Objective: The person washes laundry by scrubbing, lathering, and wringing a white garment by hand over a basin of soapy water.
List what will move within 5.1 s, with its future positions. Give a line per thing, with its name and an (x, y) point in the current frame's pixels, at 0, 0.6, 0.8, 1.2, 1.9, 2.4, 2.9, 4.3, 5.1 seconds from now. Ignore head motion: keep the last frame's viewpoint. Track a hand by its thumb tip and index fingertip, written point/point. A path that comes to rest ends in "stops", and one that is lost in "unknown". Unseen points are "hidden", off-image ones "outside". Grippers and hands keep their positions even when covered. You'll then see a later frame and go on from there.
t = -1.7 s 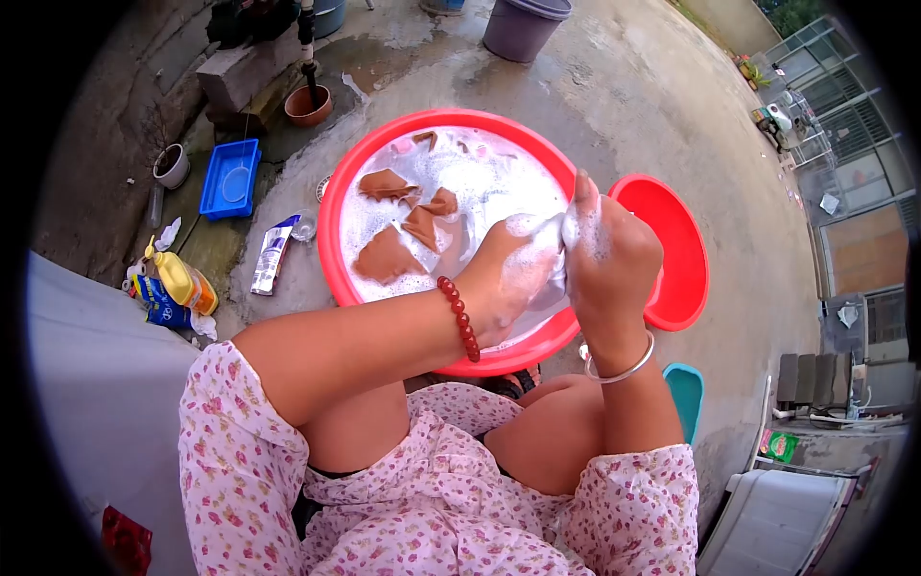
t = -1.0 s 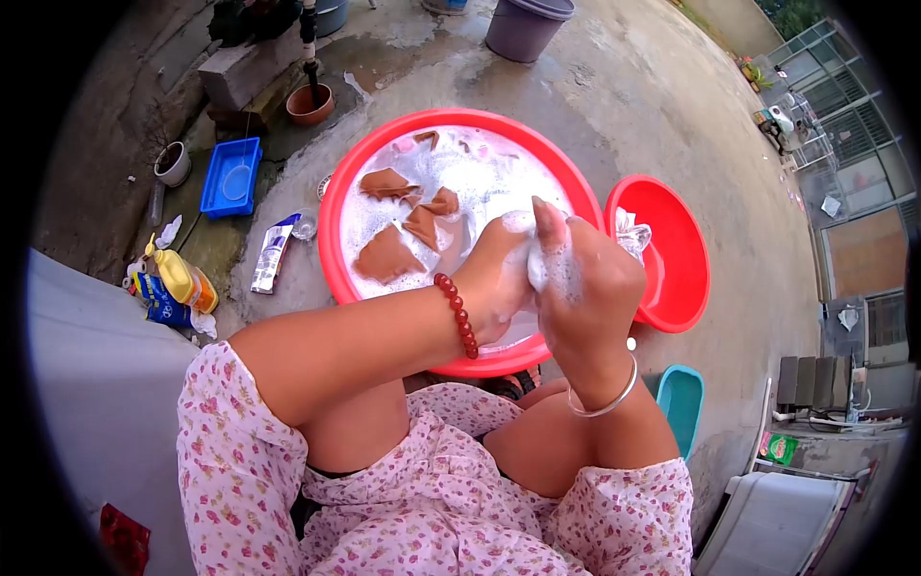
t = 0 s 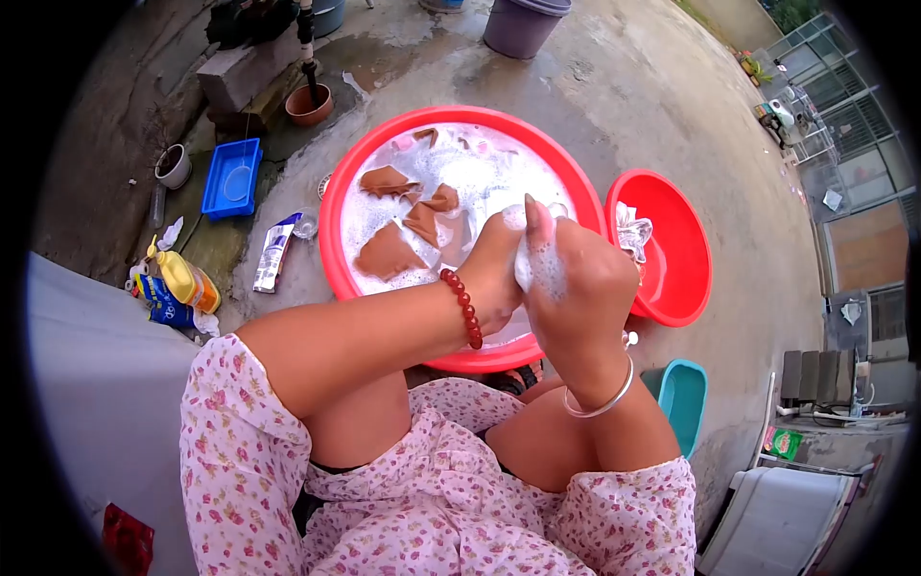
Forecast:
white garment: (522, 269) (519, 268) (551, 270) (540, 266) (523, 263) (551, 267) (530, 259) (546, 264) (518, 259)
right hand: (540, 206)/(563, 248) (536, 212)/(559, 253) (565, 194)/(576, 223) (540, 208)/(564, 241) (538, 208)/(560, 239) (551, 198)/(573, 235) (542, 203)/(564, 243) (555, 189)/(573, 218) (530, 204)/(550, 233)

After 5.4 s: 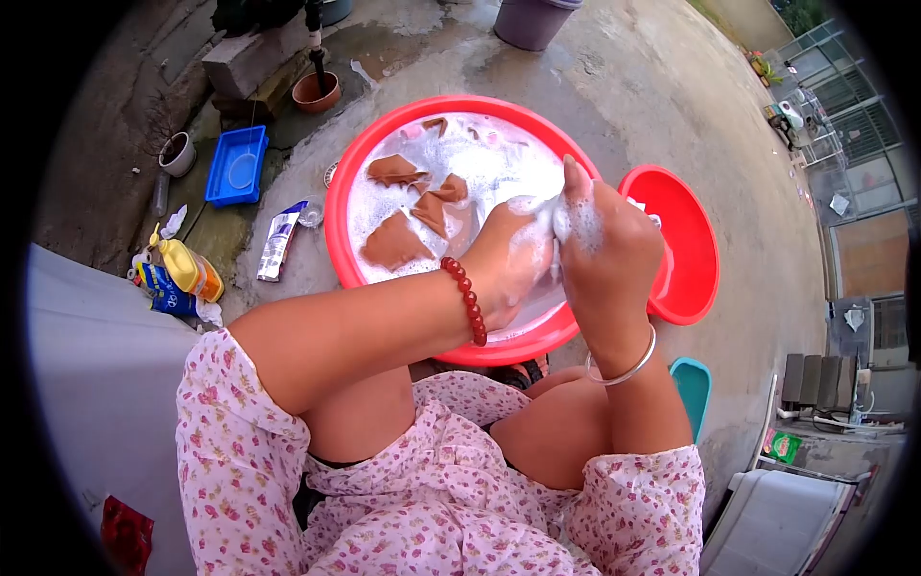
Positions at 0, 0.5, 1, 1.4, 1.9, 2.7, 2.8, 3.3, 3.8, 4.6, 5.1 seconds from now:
white garment: (553, 262) (521, 269) (569, 253) (568, 252) (564, 245) (564, 247) (568, 244) (594, 212) (593, 207) (579, 247) (519, 244)
left hand: (564, 201)/(576, 221) (551, 212)/(565, 223) (557, 145)/(570, 193) (572, 133)/(583, 184) (555, 125)/(582, 153) (588, 188)/(571, 208) (573, 200)/(555, 213) (563, 127)/(551, 145) (548, 88)/(554, 112) (590, 181)/(617, 195) (563, 170)/(570, 197)
right hand: (560, 184)/(579, 226) (529, 210)/(557, 248) (660, 162)/(645, 221) (677, 164)/(636, 214) (622, 182)/(622, 209) (628, 186)/(629, 204) (646, 181)/(640, 203) (700, 177)/(679, 187) (702, 171)/(683, 175) (607, 167)/(613, 201) (558, 195)/(577, 229)

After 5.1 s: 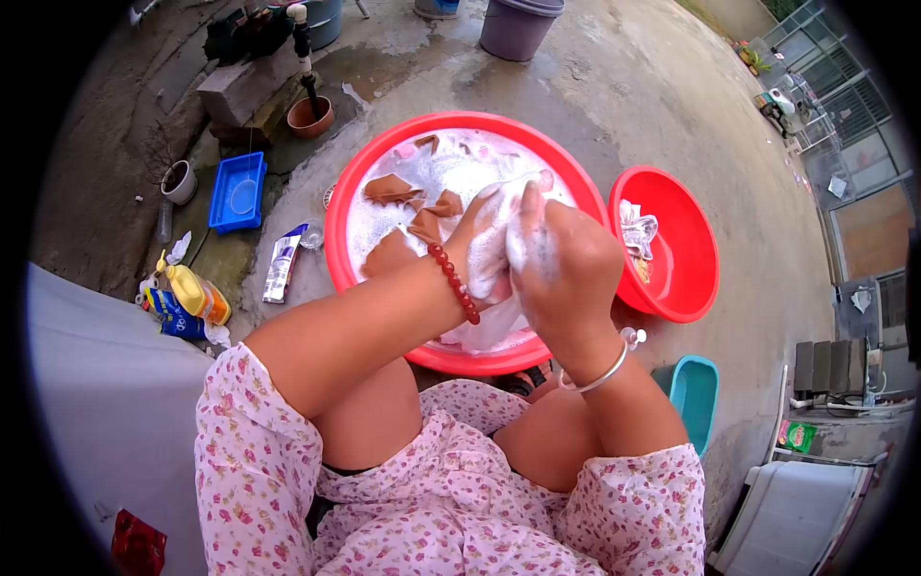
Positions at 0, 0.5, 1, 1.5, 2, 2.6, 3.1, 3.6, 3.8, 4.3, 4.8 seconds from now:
white garment: (499, 253) (496, 252) (539, 252) (554, 242) (558, 227) (494, 260) (539, 263) (503, 262) (532, 265) (515, 267) (497, 276)
left hand: (539, 180)/(547, 205) (533, 197)/(547, 211) (548, 195)/(562, 207) (541, 169)/(546, 188) (531, 145)/(536, 162) (528, 192)/(536, 205) (547, 210)/(560, 222) (536, 203)/(541, 219) (539, 207)/(552, 222) (545, 201)/(549, 225) (538, 216)/(544, 232)
right hand: (531, 204)/(552, 235) (521, 212)/(544, 243) (566, 178)/(579, 210) (613, 156)/(588, 176) (643, 160)/(632, 184) (511, 251)/(527, 254) (557, 196)/(570, 213) (516, 238)/(538, 248) (539, 216)/(559, 228) (528, 239)/(543, 238) (503, 260)/(527, 265)

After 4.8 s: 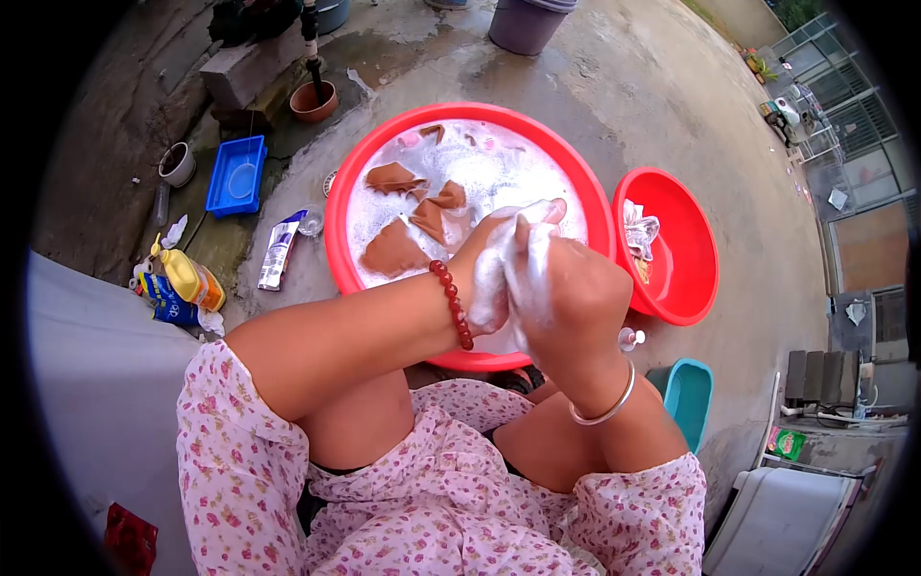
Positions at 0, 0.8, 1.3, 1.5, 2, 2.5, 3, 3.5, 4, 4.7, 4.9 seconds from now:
white garment: (509, 274) (541, 266) (530, 266) (527, 263) (538, 269) (501, 270) (584, 245) (584, 249) (580, 244) (539, 244) (548, 241)
left hand: (553, 213)/(559, 230) (560, 214)/(573, 228) (553, 204)/(565, 222) (552, 210)/(565, 228) (552, 202)/(566, 225) (543, 191)/(545, 223) (564, 147)/(580, 186) (550, 150)/(533, 189) (540, 128)/(515, 166) (525, 140)/(529, 170) (531, 143)/(515, 174)
right hand: (517, 258)/(542, 264) (549, 233)/(572, 240) (541, 242)/(562, 245) (538, 238)/(559, 248) (552, 233)/(571, 239) (511, 262)/(530, 274) (688, 173)/(667, 203) (750, 198)/(716, 213) (765, 213)/(735, 221) (619, 265)/(625, 234) (643, 230)/(643, 219)

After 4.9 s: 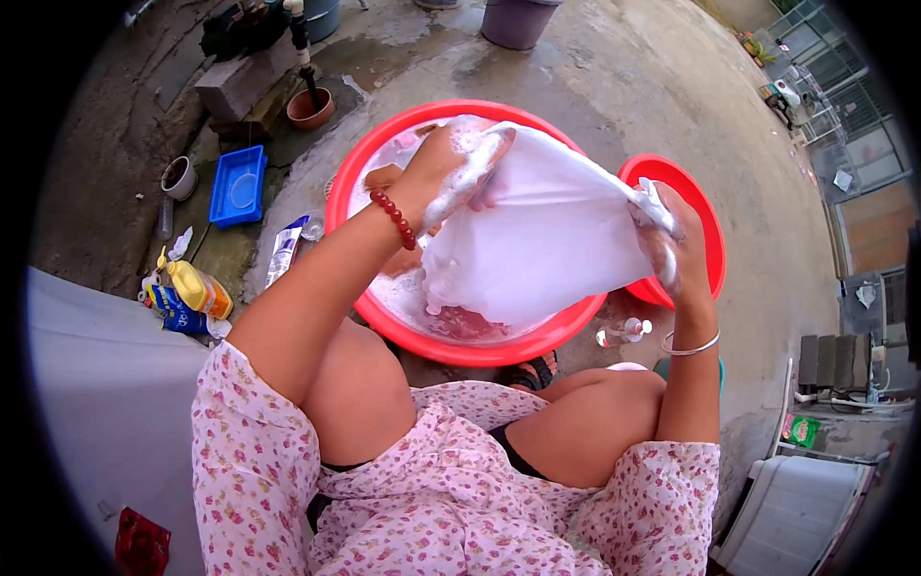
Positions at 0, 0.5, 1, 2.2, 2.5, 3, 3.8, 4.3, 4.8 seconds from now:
white garment: (535, 233) (523, 230) (516, 253) (531, 270) (528, 261) (499, 294) (529, 274) (517, 275) (520, 273)
left hand: (511, 136)/(498, 168) (517, 181)/(502, 161) (492, 234)/(493, 234) (524, 270)/(539, 276) (501, 259)/(520, 260) (474, 271)/(479, 271) (494, 256)/(509, 271) (510, 271)/(529, 277) (515, 270)/(532, 274)
right hand: (634, 217)/(634, 206) (601, 186)/(594, 168) (576, 268)/(569, 256) (525, 255)/(530, 275) (511, 248)/(515, 266) (507, 275)/(509, 271) (492, 280)/(502, 279) (516, 265)/(523, 272) (525, 261)/(532, 268)

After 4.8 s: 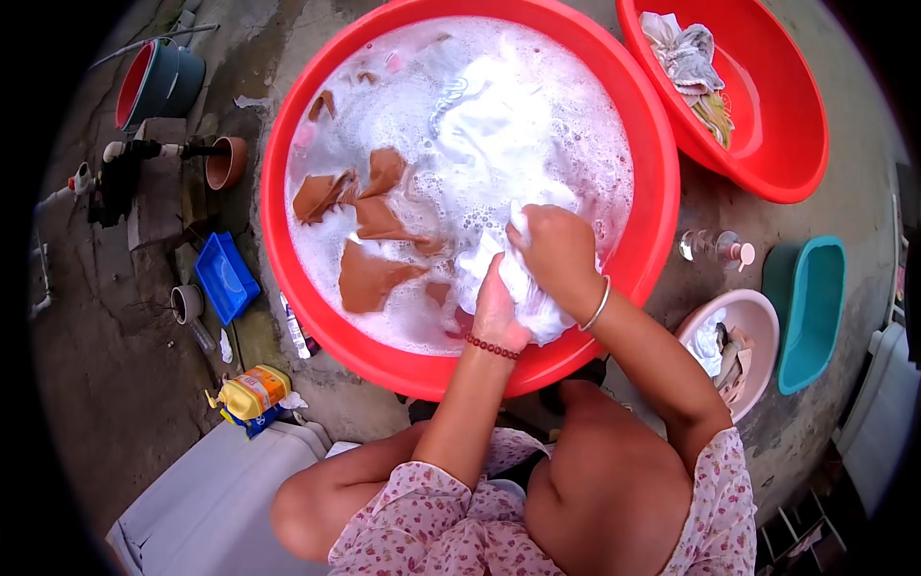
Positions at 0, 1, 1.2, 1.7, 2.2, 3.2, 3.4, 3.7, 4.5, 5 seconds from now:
white garment: (509, 252) (498, 246) (500, 252) (531, 258) (523, 241) (506, 253) (529, 256) (513, 244) (523, 242) (528, 259)
left hand: (502, 247)/(534, 237) (501, 248)/(527, 245) (503, 242)/(533, 234) (480, 261)/(509, 250) (425, 231)/(454, 216) (498, 242)/(529, 233) (492, 244)/(498, 269) (488, 250)/(508, 255) stops
right hand: (506, 237)/(525, 237) (490, 280)/(510, 275) (502, 256)/(523, 254) (479, 306)/(491, 291) (580, 201)/(580, 201) (492, 248)/(513, 257) (473, 305)/(496, 306) (481, 281)/(503, 285) (483, 286)/(505, 287) (476, 298)/(497, 304)

